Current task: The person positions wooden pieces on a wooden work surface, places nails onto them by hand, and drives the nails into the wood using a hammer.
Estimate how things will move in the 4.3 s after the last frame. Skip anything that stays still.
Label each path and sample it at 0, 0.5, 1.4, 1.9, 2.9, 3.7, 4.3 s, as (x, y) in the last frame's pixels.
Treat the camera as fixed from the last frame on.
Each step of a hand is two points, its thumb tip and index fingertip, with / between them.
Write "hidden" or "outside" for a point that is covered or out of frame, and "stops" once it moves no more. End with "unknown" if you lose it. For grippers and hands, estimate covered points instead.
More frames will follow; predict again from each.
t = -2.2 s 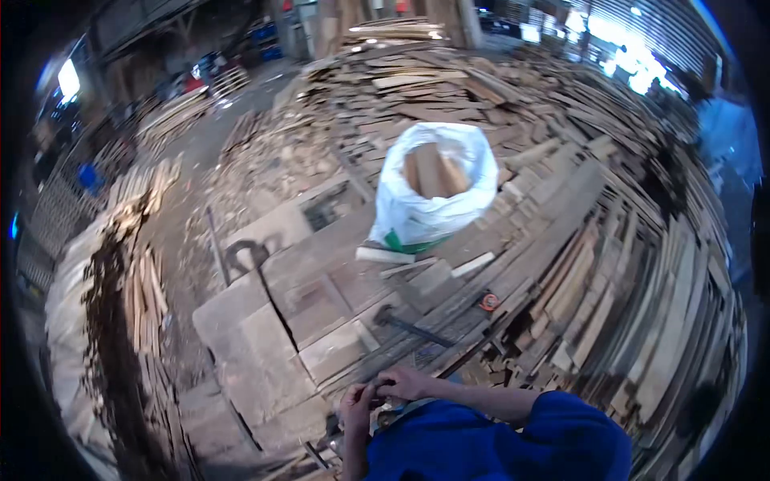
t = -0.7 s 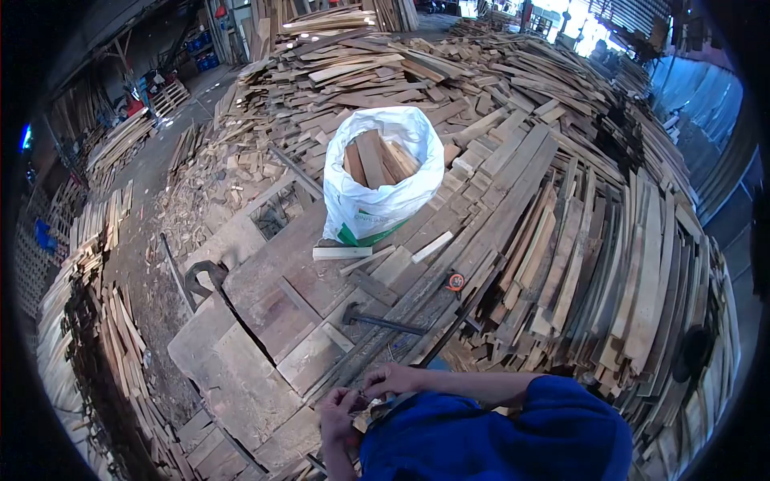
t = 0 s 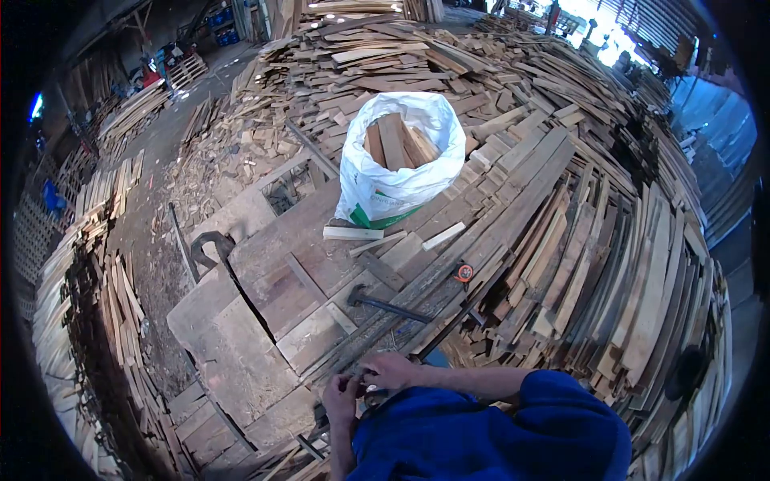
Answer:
left hand: (354, 376)/(355, 377) (352, 400)/(352, 396) (366, 389)/(361, 384) (355, 369)/(352, 367) (332, 350)/(331, 353) (378, 359)/(373, 354) (381, 350)/(375, 352)
right hand: (364, 379)/(365, 372) (362, 396)/(364, 400) (371, 362)/(380, 365) (363, 347)/(371, 353) (372, 332)/(381, 335) (371, 353)/(380, 350) (371, 344)/(382, 343)

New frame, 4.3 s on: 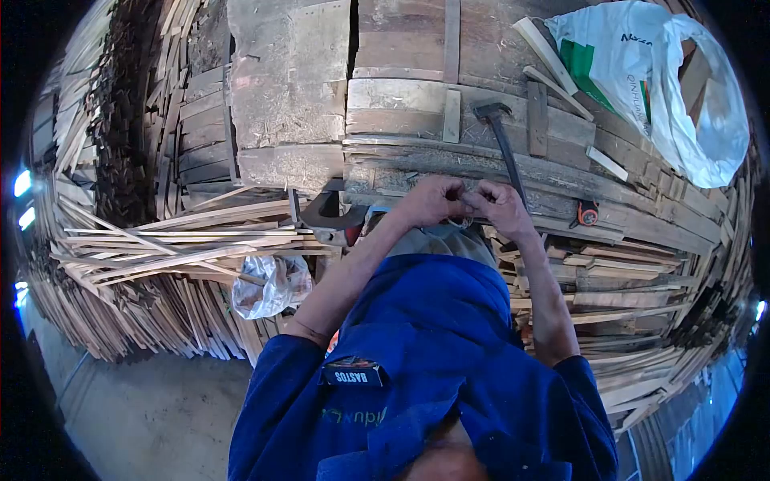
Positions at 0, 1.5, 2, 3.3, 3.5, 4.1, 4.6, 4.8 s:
dark metal claw hammer: (505, 149) (502, 142) (501, 137) (504, 129) (525, 93) (488, 76) (492, 76) (497, 70)
small steel nail: (464, 196) (433, 66) (442, 55) (451, 62) stops
left hand: (469, 211)/(459, 204) (432, 68)/(432, 66) (442, 58)/(441, 56) (450, 66)/(446, 61) stops
right hand: (467, 197)/(476, 204) (506, 166)/(519, 168) (505, 163)/(515, 166) (510, 157)/(514, 161) (519, 116)/(519, 121) (491, 103)/(490, 108) (490, 110)/(491, 113) (489, 111)/(489, 116)

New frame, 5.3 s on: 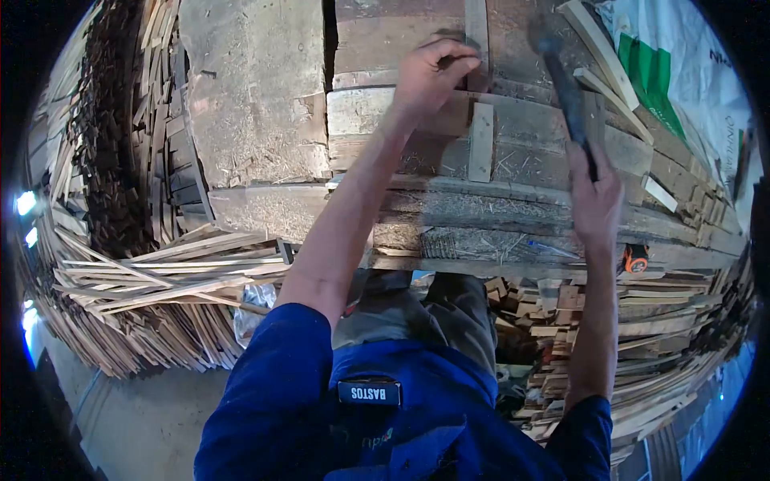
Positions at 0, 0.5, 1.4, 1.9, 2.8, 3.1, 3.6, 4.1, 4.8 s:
dark metal claw hammer: (567, 94) (557, 147) hidden hidden hidden hidden hidden hidden hidden
long thin brown wooden strip: (476, 37) (476, 37) (477, 54) (480, 43) (480, 29) (480, 37) (479, 30) (475, 26) (476, 34)
left hand: (474, 65)/(471, 54) (461, 46)/(463, 2) (453, 35)/(468, 11) (488, 16)/outside (468, 26)/outside (467, 25)/outside (471, 28)/outside outside (472, 17)/outside
right hand: (577, 146)/(575, 148) (549, 80)/(563, 64) (471, 36)/(493, 2) (473, 35)/outside (469, 39)/(501, 1) (472, 45)/(498, 5) (470, 45)/(499, 4) (464, 34)/outside (467, 30)/outside

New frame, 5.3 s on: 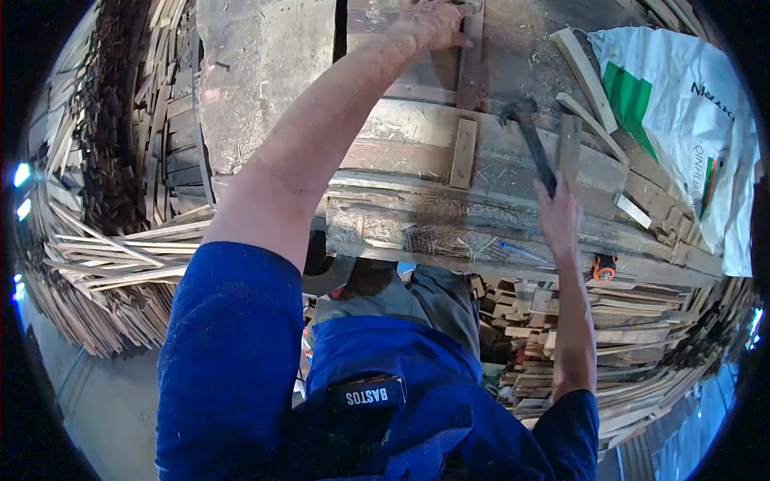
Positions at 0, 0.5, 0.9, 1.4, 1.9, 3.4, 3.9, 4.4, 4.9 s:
dark metal claw hammer: (534, 147) (520, 93) (558, 75) (601, 75) (545, 106) (525, 142) (545, 184) (548, 203) (548, 203)
small steel nail: (474, 8) (470, 24) (472, 17) (475, 10) (474, 9) hidden hidden hidden hidden
left hand: (466, 44)/(474, 6) (468, 50)/(473, 11) (469, 53)/(473, 18) (467, 42)/(473, 7) (464, 44)/(468, 8) (462, 36)/(465, 10) (265, 227)/(263, 217) (249, 312)/(254, 302) unknown
right hand: (536, 181)/(554, 177) (513, 154)/(510, 162) (545, 129)/(535, 130) (554, 137)/(541, 135) (524, 156)/(533, 138) (533, 198)/(543, 194) (536, 237)/(549, 224) (427, 266)/(441, 260) (460, 247)/(478, 242)

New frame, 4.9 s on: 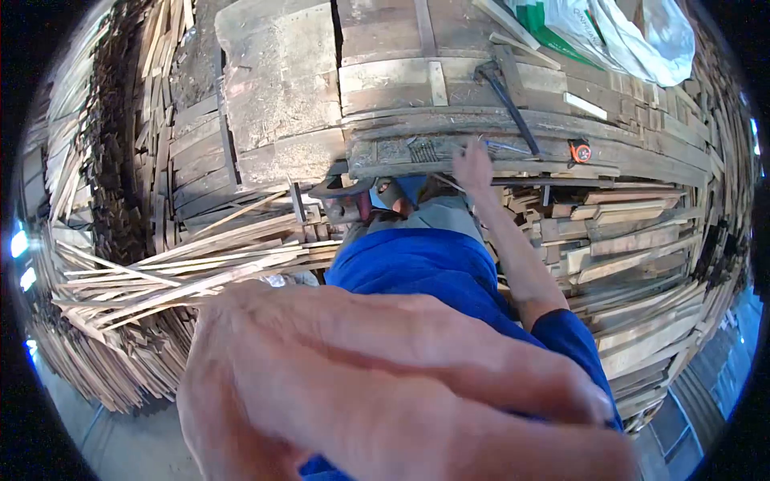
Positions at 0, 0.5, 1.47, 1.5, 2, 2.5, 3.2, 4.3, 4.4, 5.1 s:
dark metal claw hammer: (510, 106) (510, 106) (510, 106) (510, 106) (510, 106) (510, 106) (510, 106) (502, 92) (502, 100) (513, 75)
small steel nail: hidden hidden hidden hidden hidden (442, 122) (447, 114) (436, 39) (422, 14) outside
left hand: (205, 467)/(325, 230) (165, 151)/(192, 120) (421, 151)/(414, 148) (421, 151)/(414, 147) (419, 151)/(412, 149) (436, 118)/(435, 126) (442, 114)/(440, 112) (436, 39)/(432, 39) (420, 9)/(419, 11) outside
right hand: (456, 149)/(469, 145) (435, 156)/(449, 149) (480, 174)/(481, 173) (480, 177)/(481, 177) (471, 158)/(472, 161) (447, 135)/(447, 116) (456, 116)/(455, 114) (509, 101)/(515, 96) (514, 114)/(524, 105) (516, 91)/(520, 96)

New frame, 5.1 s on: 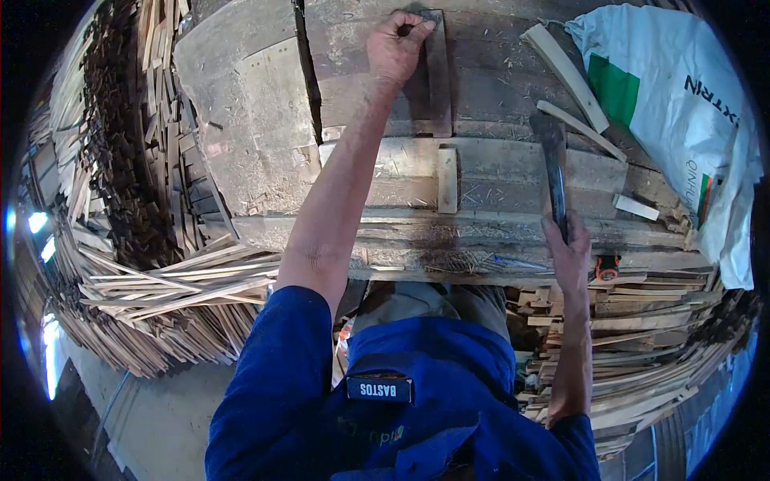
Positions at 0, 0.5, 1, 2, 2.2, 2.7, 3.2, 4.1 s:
dark metal claw hammer: (556, 178) (549, 75) (510, 133) (524, 170) stops
small steel nail: (432, 24) (435, 33) (432, 54) hidden hidden hidden hidden hidden
left hand: (432, 26)/(423, 27) (437, 36)/(425, 32) (431, 54)/(426, 53) (418, 366)/(418, 355) (421, 356)/(415, 342) (426, 351)/(425, 351) (444, 392)/(435, 385) (442, 376)/(431, 370)
right hand: (547, 224)/(552, 227) (537, 126)/(532, 118) (524, 170)/(538, 158) (428, 312)/(424, 302) (430, 332)/(438, 323) (433, 374)/(438, 365) (448, 348)/(446, 350) (448, 361)/(452, 355)

